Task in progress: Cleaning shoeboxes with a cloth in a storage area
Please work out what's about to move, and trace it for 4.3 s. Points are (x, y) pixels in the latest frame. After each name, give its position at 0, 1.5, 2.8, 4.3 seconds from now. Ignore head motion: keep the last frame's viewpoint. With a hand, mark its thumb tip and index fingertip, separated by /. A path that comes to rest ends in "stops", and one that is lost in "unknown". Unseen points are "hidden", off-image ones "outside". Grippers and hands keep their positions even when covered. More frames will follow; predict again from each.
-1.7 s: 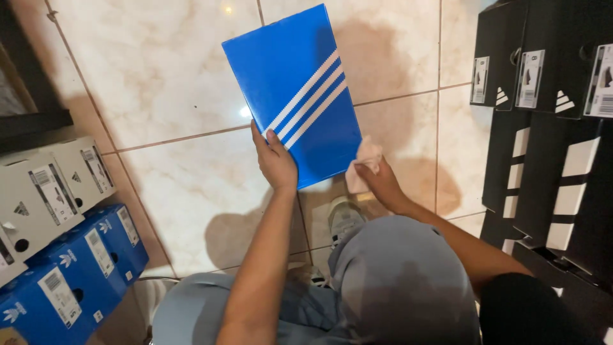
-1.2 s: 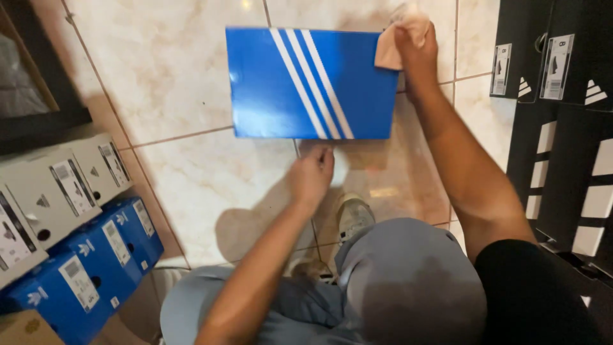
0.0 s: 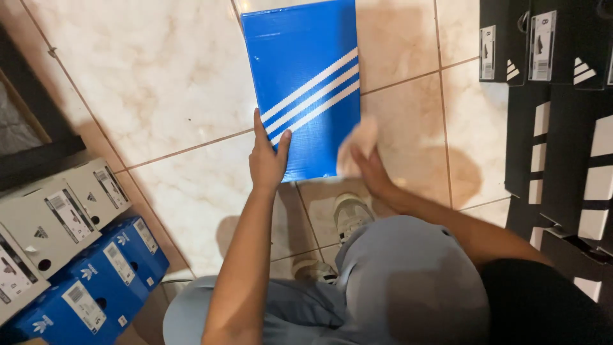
blue Adidas shoebox with white stripes: (306, 91) (343, 98) (273, 109) (334, 82)
pale pink cleaning cloth: (357, 149) (410, 108) (215, 111) (408, 147)
left hand: (290, 128)/(256, 107) (308, 134)/(286, 106) (181, 143)/(173, 121) (314, 115)/(287, 105)
right hand: (353, 145)/(360, 129) (409, 105)/(400, 82) (224, 158)/(202, 128) (375, 123)/(376, 108)

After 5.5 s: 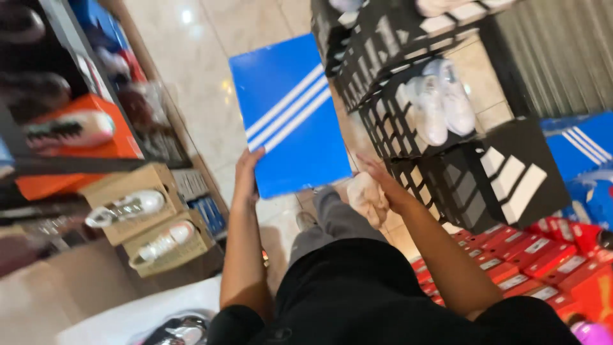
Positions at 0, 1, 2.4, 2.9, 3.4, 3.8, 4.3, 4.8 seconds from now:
blue Adidas shoebox with white stripes: (290, 115) outside outside (612, 145) (608, 148) stops
pale pink cleaning cloth: (367, 198) (562, 302) (573, 168) (555, 174) (564, 222) (527, 211) (488, 259) outside
left hand: (263, 148)/(258, 141) (602, 215)/(580, 180) (581, 131)/(570, 124) (587, 134)/(576, 122) (565, 171)/(564, 173) (516, 207)/(515, 203) (460, 276)/(457, 266) outside
right hand: (365, 170)/(357, 159) (586, 289)/(546, 286) (583, 172)/(586, 176) (569, 176)/(557, 170) (572, 219)/(578, 220) (527, 217)/(530, 193) (501, 264)/(474, 229) outside

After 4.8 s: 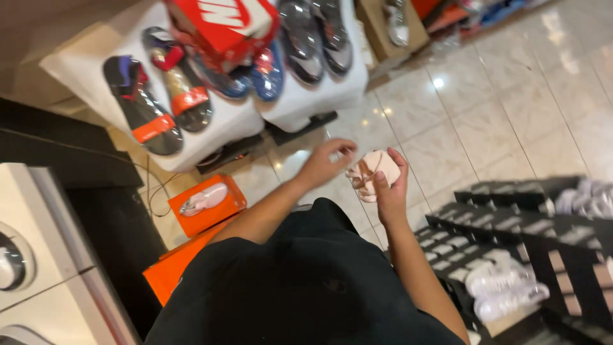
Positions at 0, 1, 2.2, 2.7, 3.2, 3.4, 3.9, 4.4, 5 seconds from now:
pale pink cleaning cloth: (375, 173) (356, 76) (557, 142) (560, 129) (555, 114) (563, 113) (523, 220) outside outside
red Nike shoebox with white logo: (225, 24) (253, 32) (472, 186) (483, 146) (471, 147) (469, 151) (480, 187) (490, 311) outside
left hand: (350, 156)/(356, 145) (241, 76)/(215, 57) (453, 207)/(428, 142) (448, 149)/(453, 114) (436, 135)/(458, 106) (437, 130)/(453, 106) (455, 162)/(473, 145) (483, 276)/(495, 263) (508, 339)/(508, 332)
right hand: (380, 173)/(394, 153) (350, 82)/(374, 54) (496, 139)/(502, 124) (521, 134)/(550, 121) (560, 111)/(547, 115) (565, 116)/(564, 116) (484, 208)/(509, 191) outside outside

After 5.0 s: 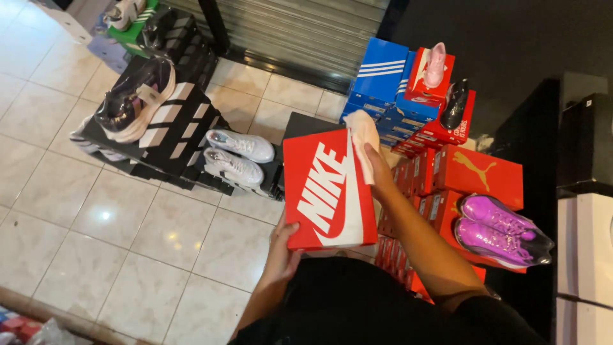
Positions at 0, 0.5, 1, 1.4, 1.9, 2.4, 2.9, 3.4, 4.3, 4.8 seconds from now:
pale pink cleaning cloth: (363, 139) (331, 154) (355, 135) (397, 164) (419, 171) (400, 145) (399, 91) (385, 111) (445, 101) (409, 71)
red Nike shoebox with white logo: (329, 190) (294, 99) (311, 112) (335, 116) (396, 162) (391, 95) (391, 57) (385, 59) (384, 58) (381, 62)
left hand: (297, 222)/(287, 202) (269, 132)/(270, 126) (284, 140)/(292, 138) (309, 145)/(306, 136) (368, 182)/(354, 155) (366, 104)/(356, 100) (367, 70)/(363, 69) (364, 64)/(361, 60) (407, 92)/(406, 81) (367, 75)/(361, 62)
right hand: (362, 148)/(361, 147) (303, 169)/(318, 154) (331, 162)/(372, 144) (385, 170)/(408, 156) (424, 182)/(411, 184) (402, 137)/(402, 140) (398, 85)/(400, 95) (386, 108)/(391, 112) (443, 98)/(445, 101) (409, 76)/(411, 76)

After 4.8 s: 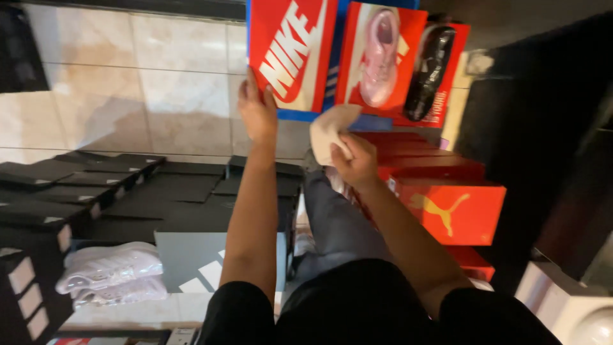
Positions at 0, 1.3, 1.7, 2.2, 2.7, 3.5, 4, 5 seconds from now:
pale pink cleaning cloth: (331, 132) outside outside outside outside outside outside outside
red Nike shoebox with white logo: (290, 53) hidden hidden hidden hidden hidden hidden (286, 77)
left hand: (271, 89)/(251, 70) outside outside outside outside outside outside outside
right hand: (332, 148)/(336, 142) outside outside outside outside outside outside outside

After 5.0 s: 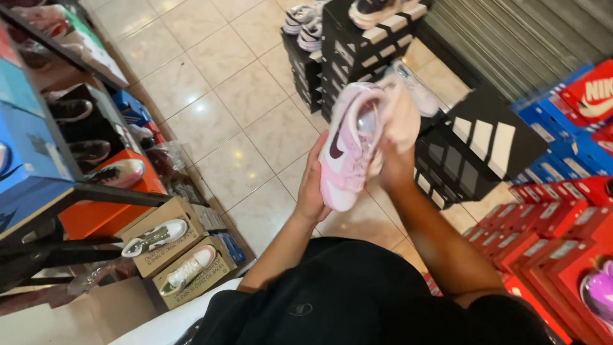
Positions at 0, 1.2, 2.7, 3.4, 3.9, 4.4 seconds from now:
pale pink cleaning cloth: (400, 115) outside outside (538, 125) (497, 126) (483, 137)
small pink Nike sneaker with dark swoosh: (351, 146) outside (601, 88) outside stops
left hand: (318, 159)/(324, 133) (593, 127)/(586, 111) (598, 101)/(593, 77) (488, 134)/(485, 121) (456, 146)/(434, 155) (447, 155)/(434, 160)
right hand: (383, 150)/(388, 128) outside outside (524, 131)/(525, 128) (484, 146)/(488, 137) (481, 153)/(485, 147)

